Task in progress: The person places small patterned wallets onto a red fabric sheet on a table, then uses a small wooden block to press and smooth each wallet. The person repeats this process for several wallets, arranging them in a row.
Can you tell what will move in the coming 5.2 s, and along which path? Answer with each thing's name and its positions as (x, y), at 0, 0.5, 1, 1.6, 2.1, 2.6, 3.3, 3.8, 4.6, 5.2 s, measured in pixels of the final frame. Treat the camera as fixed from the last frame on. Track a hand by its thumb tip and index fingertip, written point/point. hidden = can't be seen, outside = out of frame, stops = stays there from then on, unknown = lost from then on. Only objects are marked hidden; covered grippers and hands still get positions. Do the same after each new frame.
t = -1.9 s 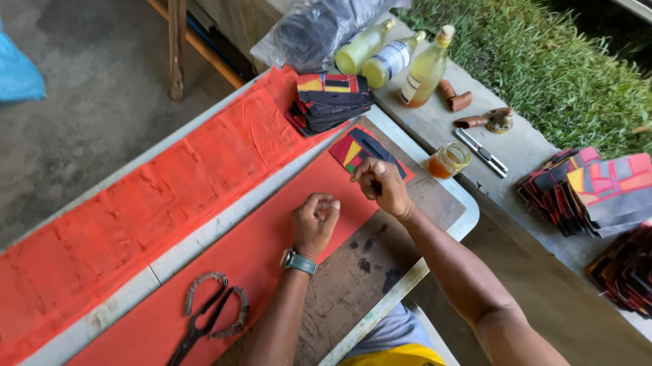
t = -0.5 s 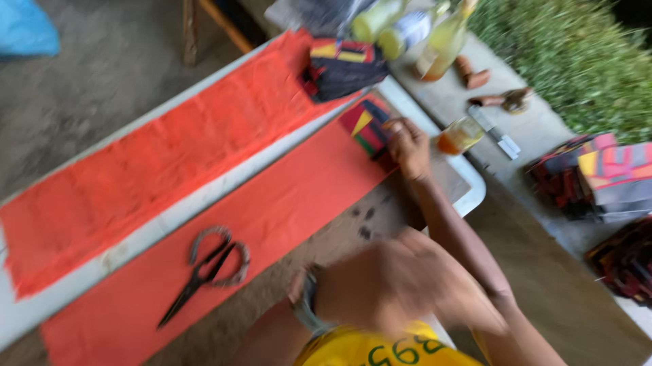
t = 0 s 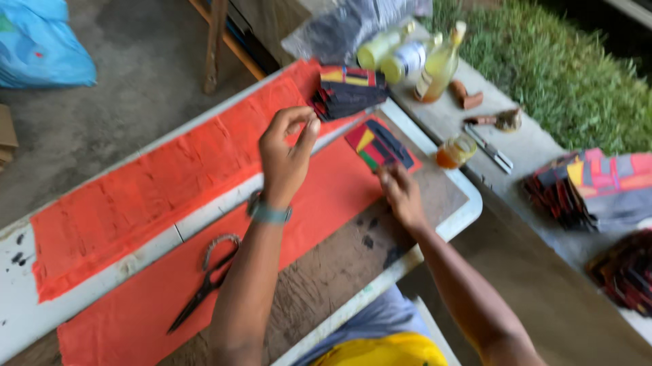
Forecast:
patchwork wallet with red, yellow, green and black panels: (348, 80) (362, 73) (402, 148) (405, 217) (418, 222) (406, 212) (403, 212) (401, 210) stops
left hand: (317, 121)/(312, 111) (343, 90)/(332, 83) (371, 177)/(360, 166) (394, 221)/(388, 203) (410, 229)/(400, 211) (395, 221)/(403, 198) (397, 220)/(400, 206) (396, 218)/(398, 204) (392, 219)/(391, 207) (393, 224)/(394, 212)
right hand: (384, 175)/(378, 176) (450, 249)/(451, 227) (422, 189)/(447, 162) (481, 241)/(510, 218) (438, 228)/(482, 193) (459, 231)/(475, 205) (447, 242)/(433, 212) (446, 223)/(438, 218) (456, 212)/(453, 202) (423, 255)/(427, 248)

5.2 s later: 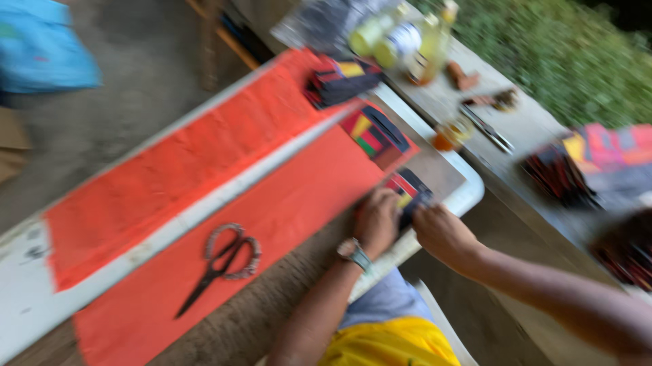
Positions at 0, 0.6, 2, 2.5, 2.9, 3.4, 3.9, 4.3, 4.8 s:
patchwork wallet with red, yellow, green and black panels: (401, 197) (407, 208) (417, 206) (421, 197) (416, 189) stops
left hand: (397, 209)/(398, 197) (406, 216)/(403, 204) (416, 204)/(418, 189) (413, 204)/(419, 184) (408, 195)/(416, 174) (411, 195)/(418, 173) stops
right hand: (429, 238)/(433, 232) (425, 246)/(426, 222) (447, 148)/(451, 125) (464, 155)/(466, 117) (479, 232)/(466, 172) (453, 233)/(452, 182) (452, 234)/(445, 190) (434, 263)/(432, 203) (427, 260)/(413, 224)

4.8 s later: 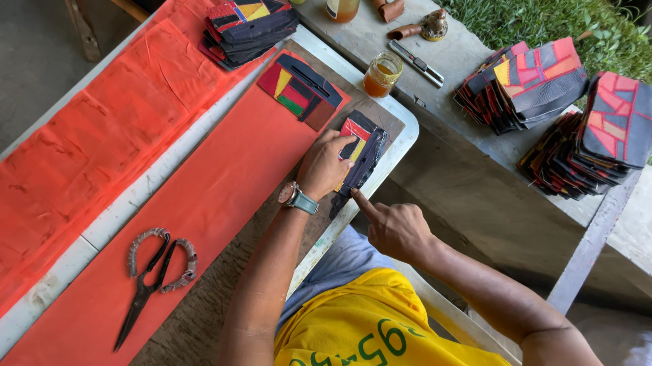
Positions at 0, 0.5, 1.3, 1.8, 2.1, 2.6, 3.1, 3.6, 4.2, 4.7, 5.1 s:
patchwork wallet with red, yellow, green and black panels: (356, 151) (356, 152) (354, 153) (356, 151) (338, 160) (345, 140) (342, 137) (341, 138) (358, 154) stops
left hand: (351, 164)/(352, 139) (350, 163)/(351, 138) (350, 164)/(350, 138) (350, 165)/(350, 141) (334, 176)/(319, 146) (353, 174)/(354, 156) (345, 164)/(349, 151) (343, 164)/(349, 151) (364, 164)/(360, 149) (355, 165)/(356, 138) (350, 164)/(355, 134)
right hand: (373, 227)/(354, 193) (400, 87)/(396, 72) (389, 200)/(377, 149) (368, 232)/(351, 197) (395, 112)/(399, 76) (393, 99)/(390, 67) (399, 188)/(384, 138) (397, 203)/(375, 158) (392, 101)/(393, 70) (410, 105)/(404, 73) (410, 182)/(392, 129)

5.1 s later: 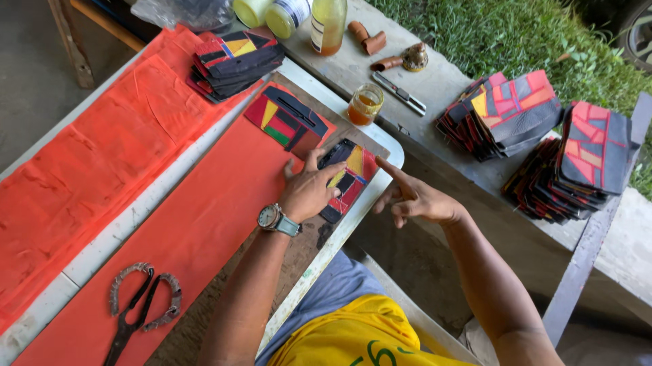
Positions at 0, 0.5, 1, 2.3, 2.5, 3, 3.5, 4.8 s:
patchwork wallet with red, yellow, green and black panels: (344, 180) (345, 180) (348, 177) (346, 181) (348, 178) (316, 183) (332, 166) (329, 166)
left hand: (337, 194)/(341, 164) (338, 194)/(341, 163) (339, 189)/(343, 162) (342, 183)/(329, 153) (343, 182)/(331, 155) (305, 179)/(256, 166) (344, 192)/(345, 171) (335, 183)/(342, 167)
right hand: (395, 214)/(377, 160) (371, 246)/(355, 189) (366, 242)/(346, 209) (365, 259)/(347, 208) (362, 252)/(343, 218) (368, 129)/(365, 101) (391, 136)/(382, 107) (376, 218)/(363, 180)

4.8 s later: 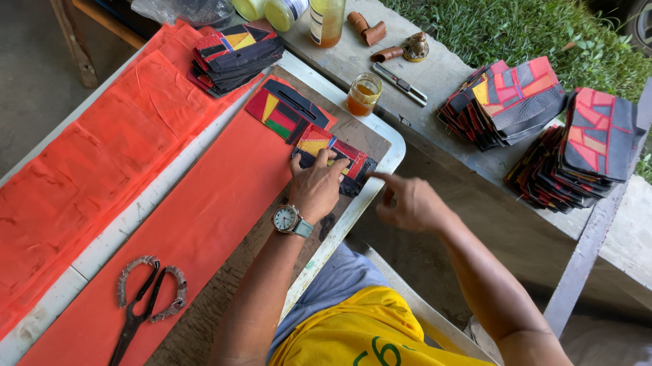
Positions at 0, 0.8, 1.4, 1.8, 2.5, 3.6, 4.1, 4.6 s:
patchwork wallet with red, yellow, green and black panels: (332, 160) (358, 188) (294, 188) (244, 164) (263, 160) (250, 164) (245, 150) (245, 150)
left hand: (338, 176)/(345, 160) (287, 175)/(269, 155) (259, 213)/(227, 165) (216, 158)/(189, 137) (247, 148)/(223, 137) (244, 154)/(192, 140) (154, 164)/(178, 158) (138, 180)/(169, 173)
right hand: (381, 211)/(367, 173) (383, 213)/(364, 169) (321, 202)/(342, 141) (322, 144)/(346, 98) (309, 158)/(326, 106) (295, 121)/(300, 94) (256, 149)/(237, 146) (203, 136)/(196, 148)

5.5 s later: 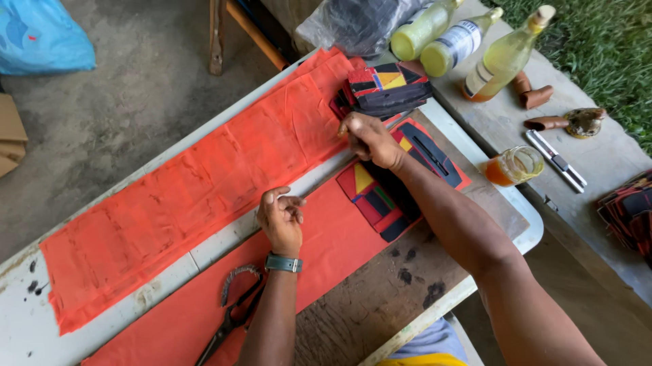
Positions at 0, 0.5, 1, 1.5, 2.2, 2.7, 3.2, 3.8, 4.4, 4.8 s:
patchwork wallet with yellow triangle and blue stripe: (389, 81) (389, 81) (389, 81) (389, 81) (389, 81) (389, 81) (397, 82) (402, 92) (466, 237) (468, 238)
left hand: (267, 194)/(287, 189) (269, 192)/(286, 188) (272, 194)/(291, 192) (261, 195)/(286, 190) (264, 196)/(289, 193) (296, 182)/(307, 187) (373, 116)/(355, 103) (388, 96)/(378, 89) (450, 248)/(433, 243) (452, 249)/(434, 244)
right hand: (355, 117)/(345, 131) (417, 158)/(383, 156) (422, 192)/(393, 184) (382, 222)/(353, 223) (357, 123)/(342, 139) (419, 197)/(391, 188) (433, 263)/(421, 236) (494, 300)/(487, 264) (524, 287)/(550, 261) (496, 267)/(549, 245)

